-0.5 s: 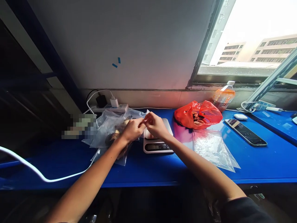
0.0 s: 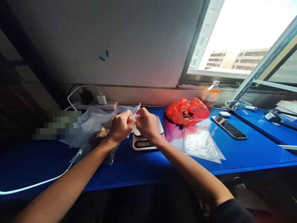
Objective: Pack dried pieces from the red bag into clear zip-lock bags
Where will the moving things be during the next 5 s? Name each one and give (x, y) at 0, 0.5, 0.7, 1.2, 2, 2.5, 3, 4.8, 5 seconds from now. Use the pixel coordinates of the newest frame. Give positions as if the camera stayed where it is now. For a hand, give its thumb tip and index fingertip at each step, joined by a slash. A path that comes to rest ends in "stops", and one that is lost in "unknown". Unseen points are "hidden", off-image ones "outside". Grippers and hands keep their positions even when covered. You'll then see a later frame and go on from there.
clear zip-lock bag: (125, 114) (127, 115) (127, 113) (131, 124) (123, 115) (117, 107) (153, 102) hidden hidden
left hand: (131, 118)/(129, 122) (134, 121)/(131, 125) (136, 120)/(133, 124) (141, 144)/(144, 110) (133, 128)/(123, 97) (131, 124)/(114, 85) (148, 102)/(134, 59) (131, 122)/(129, 119) (130, 122)/(129, 119)
right hand: (137, 119)/(135, 116) (136, 122)/(138, 110) (134, 128)/(138, 106) (133, 135)/(137, 111) (139, 114)/(140, 118) (140, 113)/(139, 119) (169, 111)/(155, 110) unknown

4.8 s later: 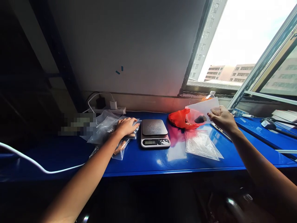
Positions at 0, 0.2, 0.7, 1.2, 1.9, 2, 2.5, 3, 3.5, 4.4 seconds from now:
red plastic bag of dried pieces: (184, 120) (184, 120) (184, 120) (184, 120) (184, 120) (184, 120) (184, 120) (189, 118) (183, 116) (176, 123)
clear zip-lock bag: hidden hidden hidden (197, 107) (205, 101) (217, 91) (207, 100) (201, 105) (200, 105) (180, 112)
left hand: (139, 124)/(137, 122) (138, 124)/(137, 122) (138, 124)/(137, 122) (139, 125)/(137, 122) (138, 125)/(137, 122) (138, 125)/(137, 122) (187, 100)/(184, 100) (197, 114)/(194, 114) (178, 98)/(178, 101) (177, 104)/(174, 105)

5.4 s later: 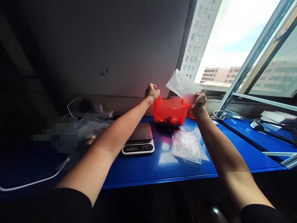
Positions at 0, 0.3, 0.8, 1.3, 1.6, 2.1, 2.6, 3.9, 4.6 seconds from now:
red plastic bag of dried pieces: (170, 111) (171, 116) stops
clear zip-lock bag: (184, 101) (190, 96) (124, 142) (135, 145) (132, 160) (136, 167) (135, 162) (196, 154) (196, 154)
left hand: (159, 93)/(158, 89) (163, 100)/(162, 99) (128, 111)/(123, 121) (127, 123)/(129, 131) (133, 130)/(130, 138) (139, 138)/(135, 144) (129, 132)/(122, 140) (106, 127)/(109, 126) (109, 126)/(109, 127)

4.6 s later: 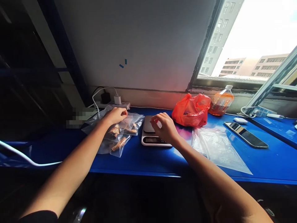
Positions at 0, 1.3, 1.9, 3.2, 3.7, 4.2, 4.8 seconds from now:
clear zip-lock bag: (115, 123) (134, 138) (139, 127) hidden (198, 100) (201, 99) (204, 83)
left hand: (127, 115)/(127, 117) (149, 124)/(151, 125) (135, 107)/(134, 108) (136, 97)/(136, 100) (133, 103)/(131, 106) (135, 110)/(134, 112) (136, 113)/(136, 116)
right hand: (152, 123)/(152, 125) (152, 122)/(154, 125) (157, 115)/(161, 110) unknown

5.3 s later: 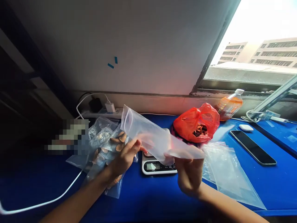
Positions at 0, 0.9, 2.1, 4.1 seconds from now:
clear zip-lock bag: (155, 138) (153, 176) (157, 195) (233, 168)
clear zip-lock bag: (116, 140) (116, 140) (116, 140) (121, 134)
left hand: (140, 140)/(148, 142) (144, 144)/(143, 153) (148, 158)/(149, 163) (131, 126)/(132, 126)

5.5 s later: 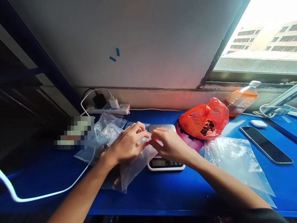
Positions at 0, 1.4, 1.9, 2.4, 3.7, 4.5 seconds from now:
clear zip-lock bag: (135, 160) (276, 125) (222, 112) (227, 100) (146, 166) (157, 178)
left hand: (148, 141)/(149, 139) (161, 133)/(162, 136) (132, 128)/(131, 129) (139, 135)/(142, 136) (151, 141)/(149, 144) (167, 152)/(164, 153)
right hand: (151, 142)/(156, 145) (278, 140)/(276, 135) (237, 103)/(241, 108) (240, 112)/(220, 116) (169, 149)/(171, 136) (169, 154)/(167, 147)

